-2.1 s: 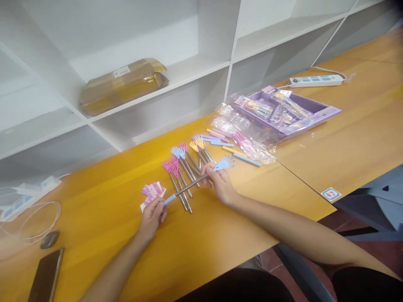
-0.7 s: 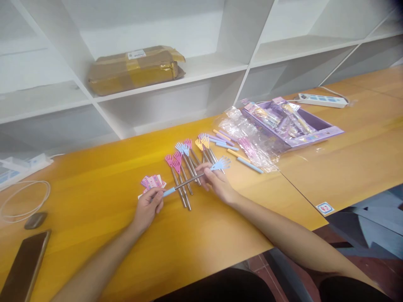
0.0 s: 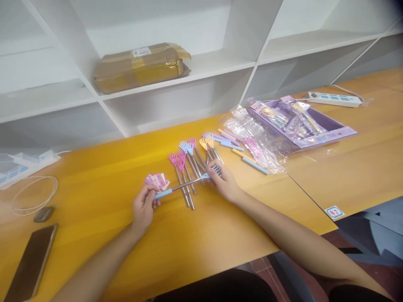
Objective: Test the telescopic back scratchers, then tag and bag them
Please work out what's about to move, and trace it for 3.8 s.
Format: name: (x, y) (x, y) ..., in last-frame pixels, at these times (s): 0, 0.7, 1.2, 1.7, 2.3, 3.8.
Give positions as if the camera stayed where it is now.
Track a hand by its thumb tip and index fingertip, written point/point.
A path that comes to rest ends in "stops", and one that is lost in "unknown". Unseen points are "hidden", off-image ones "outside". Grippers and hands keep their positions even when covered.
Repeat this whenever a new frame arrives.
blue telescopic back scratcher: (186, 184) (181, 197) (179, 199) (178, 199) (165, 165) (149, 159)
left hand: (153, 190)/(157, 193) (156, 203)/(162, 203) (156, 204)/(162, 204) (158, 202)/(163, 203) (127, 178)/(131, 174) (141, 164)/(146, 160)
right hand: (207, 167)/(209, 172) (195, 186)/(200, 191) (193, 190)/(198, 193) (193, 191)/(197, 192) (209, 167)/(208, 153) (195, 143)/(181, 147)

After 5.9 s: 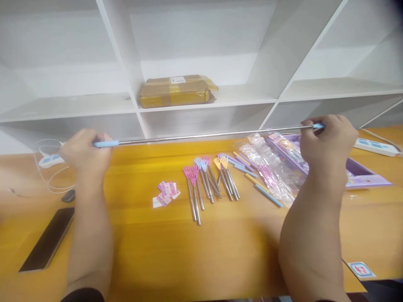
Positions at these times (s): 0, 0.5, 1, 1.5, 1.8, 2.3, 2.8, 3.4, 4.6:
blue telescopic back scratcher: (205, 136) (195, 134) (202, 135) (187, 154) (174, 166) (182, 157) (179, 161) (179, 132) (190, 127)
left hand: (107, 137)/(100, 147) (97, 138)/(93, 146) (95, 136)/(90, 150) (161, 149)/(155, 163) (172, 155)/(164, 170) (181, 161)/(183, 157) (185, 163)/(192, 161) (104, 135)/(103, 139) (91, 136)/(89, 135)
right hand: (305, 126)/(302, 126) (306, 123)/(306, 122) (313, 122)/(320, 125) (218, 143)/(220, 148) (192, 166)/(192, 170) (199, 162)/(200, 166) (192, 165)/(194, 168) (280, 126)/(274, 129) (311, 122)/(297, 118)

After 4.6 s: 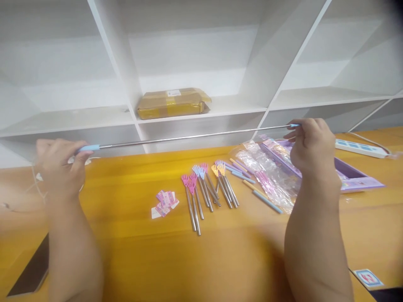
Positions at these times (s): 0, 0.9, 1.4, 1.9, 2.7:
blue telescopic back scratcher: (186, 138) (182, 166) (181, 169) (175, 172) (198, 140)
left hand: (92, 149)/(89, 148) (169, 170)/(166, 167) (169, 175)/(168, 171) (162, 174)/(162, 170) (86, 152)/(83, 154)
right hand: (299, 130)/(286, 127) (206, 164)/(200, 166) (200, 166)/(202, 171) (202, 172)/(197, 176) (310, 123)/(302, 131)

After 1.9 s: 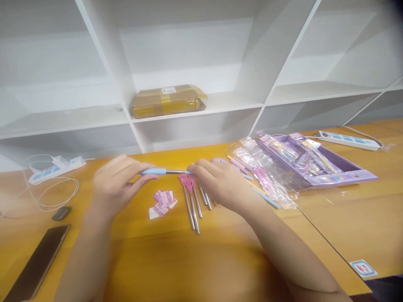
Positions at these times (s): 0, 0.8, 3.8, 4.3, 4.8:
blue telescopic back scratcher: (170, 172) (193, 138) hidden (188, 176) (184, 171)
left hand: (157, 175)/(156, 171) (76, 155)/(74, 156) unknown
right hand: (198, 171)/(193, 175) (305, 118)/(298, 126) unknown

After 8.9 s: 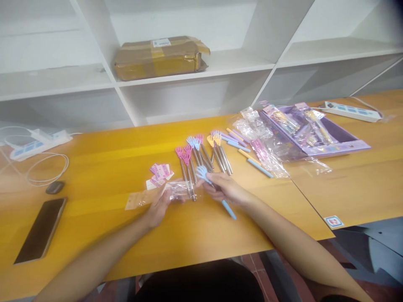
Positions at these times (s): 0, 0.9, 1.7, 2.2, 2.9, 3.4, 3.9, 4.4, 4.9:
blue telescopic back scratcher: (216, 191) (202, 196) (198, 197) (193, 187) (185, 187) (176, 194) (169, 193) (171, 187) (173, 187)
clear plastic packaging bag: (157, 196) (158, 188) (156, 193) (151, 190) (156, 183) (158, 183) (152, 178) (167, 182) (171, 184)
left hand: (169, 189)/(181, 181) (172, 188)/(177, 183) (182, 197)/(185, 188) (177, 190)/(176, 181) (179, 192)/(179, 186) (182, 196)/(180, 193) (176, 193)/(174, 187) (189, 225)/(188, 221) (182, 227)/(188, 225)
right hand: (207, 173)/(201, 187) (196, 195)/(197, 204) (191, 196)/(192, 186) (198, 190)/(201, 189) (193, 192)/(193, 194) (192, 205)/(191, 206) (196, 216)/(186, 210) (187, 217)/(188, 215) (186, 219)/(184, 216)

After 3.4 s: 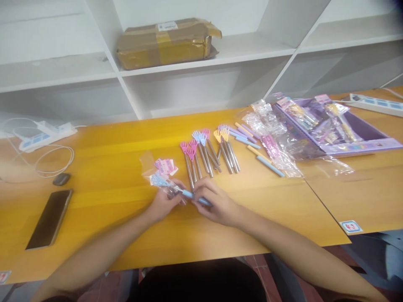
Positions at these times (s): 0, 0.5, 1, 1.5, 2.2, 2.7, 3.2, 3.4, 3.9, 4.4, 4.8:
blue telescopic back scratcher: (179, 190) (173, 189) (174, 183) (177, 183) (178, 177) (177, 177) (179, 175) (177, 175) (170, 181) (172, 180) (176, 180)
clear plastic packaging bag: (161, 179) (155, 173) (170, 178) (175, 180) (177, 173) (171, 165) (173, 166) (172, 166) (160, 173) (165, 171) (169, 171)
left hand: (186, 193)/(183, 189) (179, 189)/(178, 183) (193, 222)/(191, 217) (186, 224)/(192, 221) (186, 192)/(188, 200) (184, 194)/(190, 201) (190, 206)/(192, 205) (193, 209)/(194, 202) (195, 208)/(200, 204) (195, 207)/(199, 198) (194, 208)/(194, 201)
right hand: (196, 202)/(195, 203) (200, 213)/(190, 208) (191, 214)/(192, 212) (190, 217)/(187, 213) (199, 214)/(188, 209) (192, 208)/(193, 208) (191, 205)/(194, 205) (191, 204)/(194, 205) (191, 204)/(202, 198) (190, 203)/(205, 204) (190, 207)/(202, 212)

